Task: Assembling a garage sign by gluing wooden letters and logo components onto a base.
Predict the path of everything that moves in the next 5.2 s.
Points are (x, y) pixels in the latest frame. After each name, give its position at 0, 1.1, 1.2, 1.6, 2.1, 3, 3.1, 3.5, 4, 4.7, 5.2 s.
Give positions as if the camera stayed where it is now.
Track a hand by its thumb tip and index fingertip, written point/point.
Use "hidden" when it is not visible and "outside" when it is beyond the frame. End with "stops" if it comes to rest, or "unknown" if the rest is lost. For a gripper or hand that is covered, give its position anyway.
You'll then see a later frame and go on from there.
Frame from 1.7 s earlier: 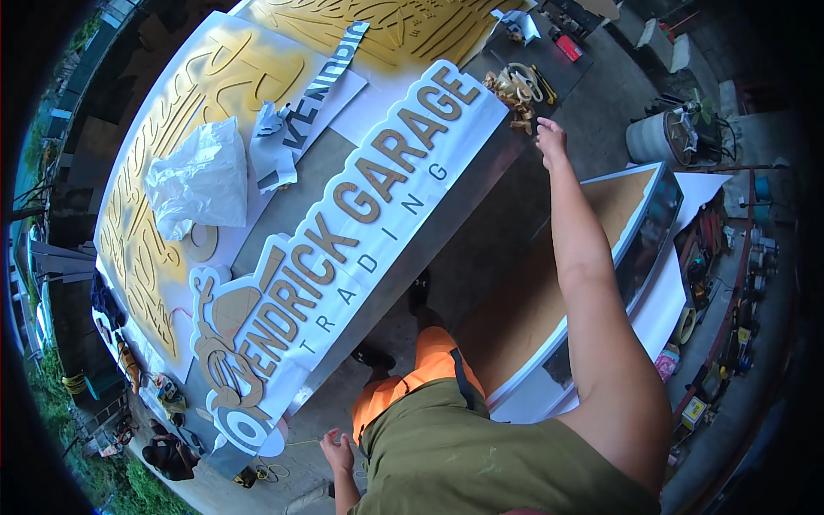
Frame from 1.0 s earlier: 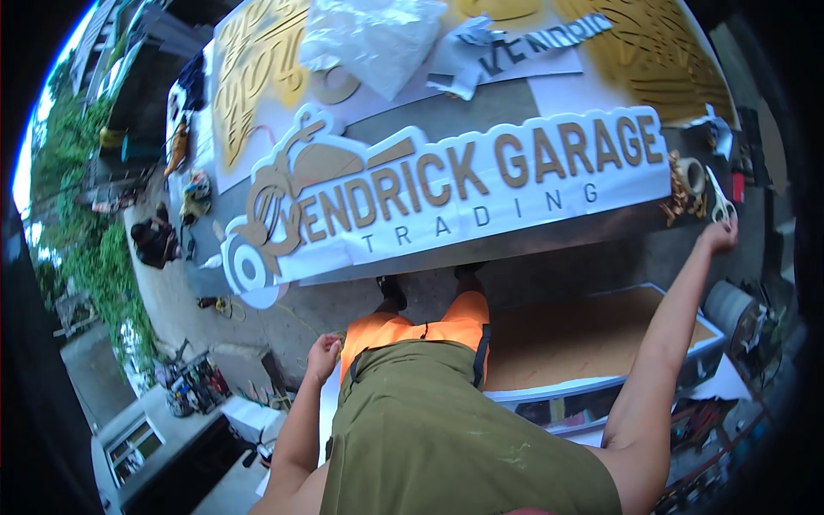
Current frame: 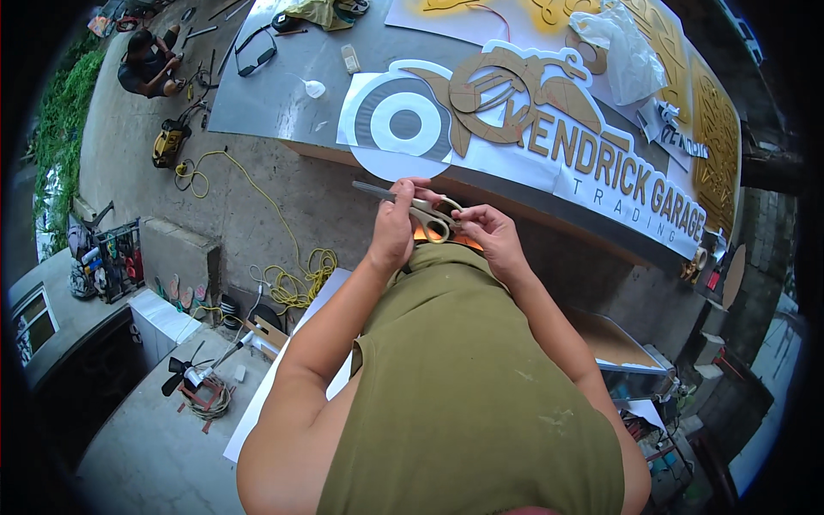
scissors with cream handles: (409, 206) (348, 160) (352, 158) stops
left hand: (405, 182)/(425, 181) (368, 165)/(363, 167) (373, 165)/(367, 166) (379, 164)/(368, 169) stops
right hand: (465, 221)/(462, 215) (415, 163)/(424, 164) stops

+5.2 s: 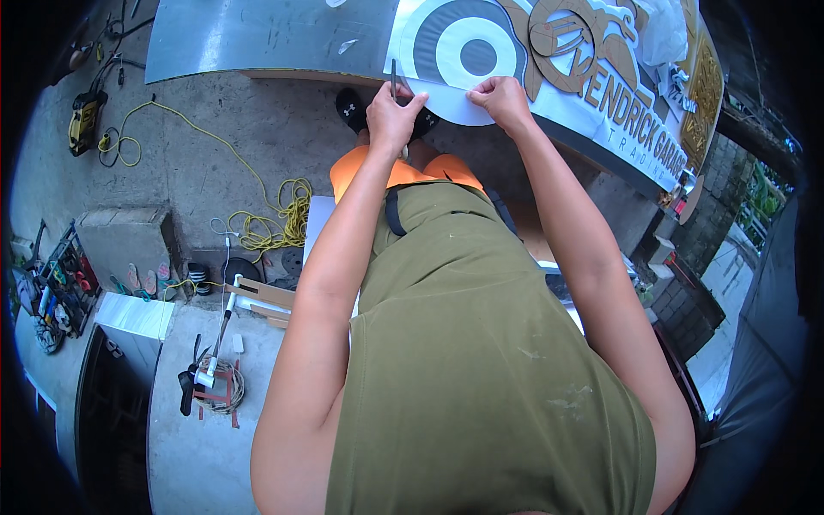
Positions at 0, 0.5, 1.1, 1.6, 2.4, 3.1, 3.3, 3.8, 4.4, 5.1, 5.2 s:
scissors with cream handles: (394, 90) hidden hidden (393, 89) (388, 91) (430, 107) (419, 104) (413, 102) (434, 112) (404, 123) (404, 126)

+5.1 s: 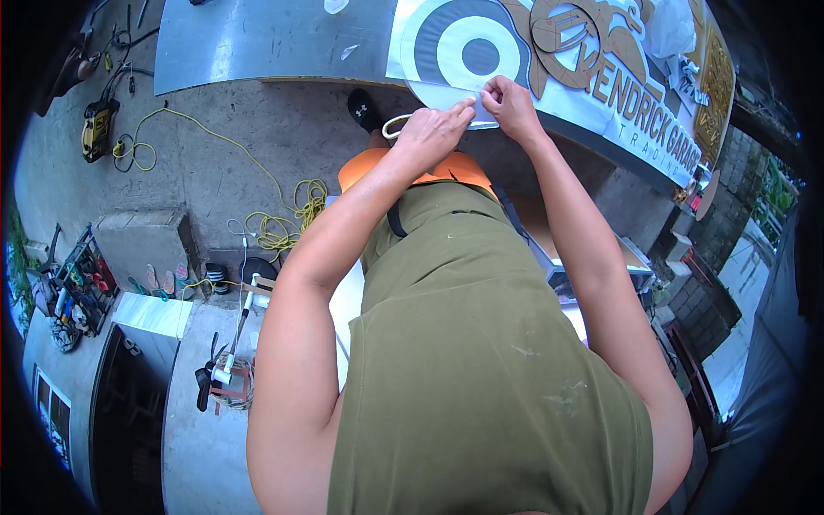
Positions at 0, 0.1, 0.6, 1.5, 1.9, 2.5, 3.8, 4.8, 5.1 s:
scissors with cream handles: (409, 124) (410, 127) (422, 131) (412, 120) (474, 143) (493, 150) (505, 120) (498, 114) (493, 111)
left hand: (455, 123)/(462, 114) (452, 127)/(461, 117) (413, 140)/(421, 128) (426, 109)/(431, 115) (493, 123)/(500, 136) (502, 128)/(505, 141) (461, 88)/(462, 81) stops
right hand: (482, 94)/(487, 94) (482, 95)/(487, 93) (475, 98)/(483, 95) (476, 138)/(484, 134) (476, 172)/(478, 166) (498, 182)/(505, 165) (521, 147)/(531, 128) (510, 139)/(524, 118) (506, 135)/(518, 116)

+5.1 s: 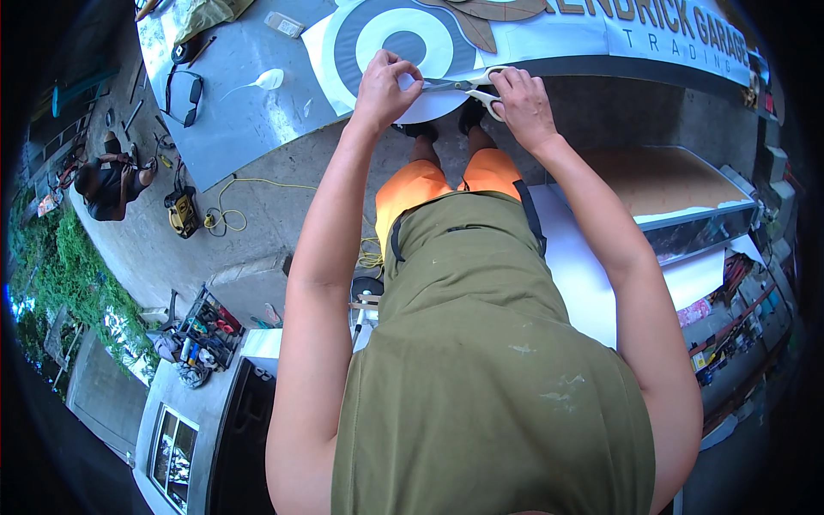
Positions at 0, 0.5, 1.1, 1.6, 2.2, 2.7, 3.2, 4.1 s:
scissors with cream handles: (467, 86) (463, 84) (462, 85) (460, 84) (456, 84) (455, 84) (455, 87) (465, 134)
left hand: (418, 84)/(416, 76) (419, 83)/(415, 76) (418, 83)/(415, 76) (418, 85)/(416, 78) (418, 83)/(416, 78) (419, 83)/(417, 78) (420, 82)/(416, 74) (398, 94)/(399, 80)
right hand: (497, 103)/(494, 79) (493, 97)/(490, 80) (491, 98)/(489, 78) (486, 102)/(487, 78) (478, 99)/(486, 79) (484, 88)/(487, 80) (476, 100)/(484, 79) (492, 148)/(497, 129)

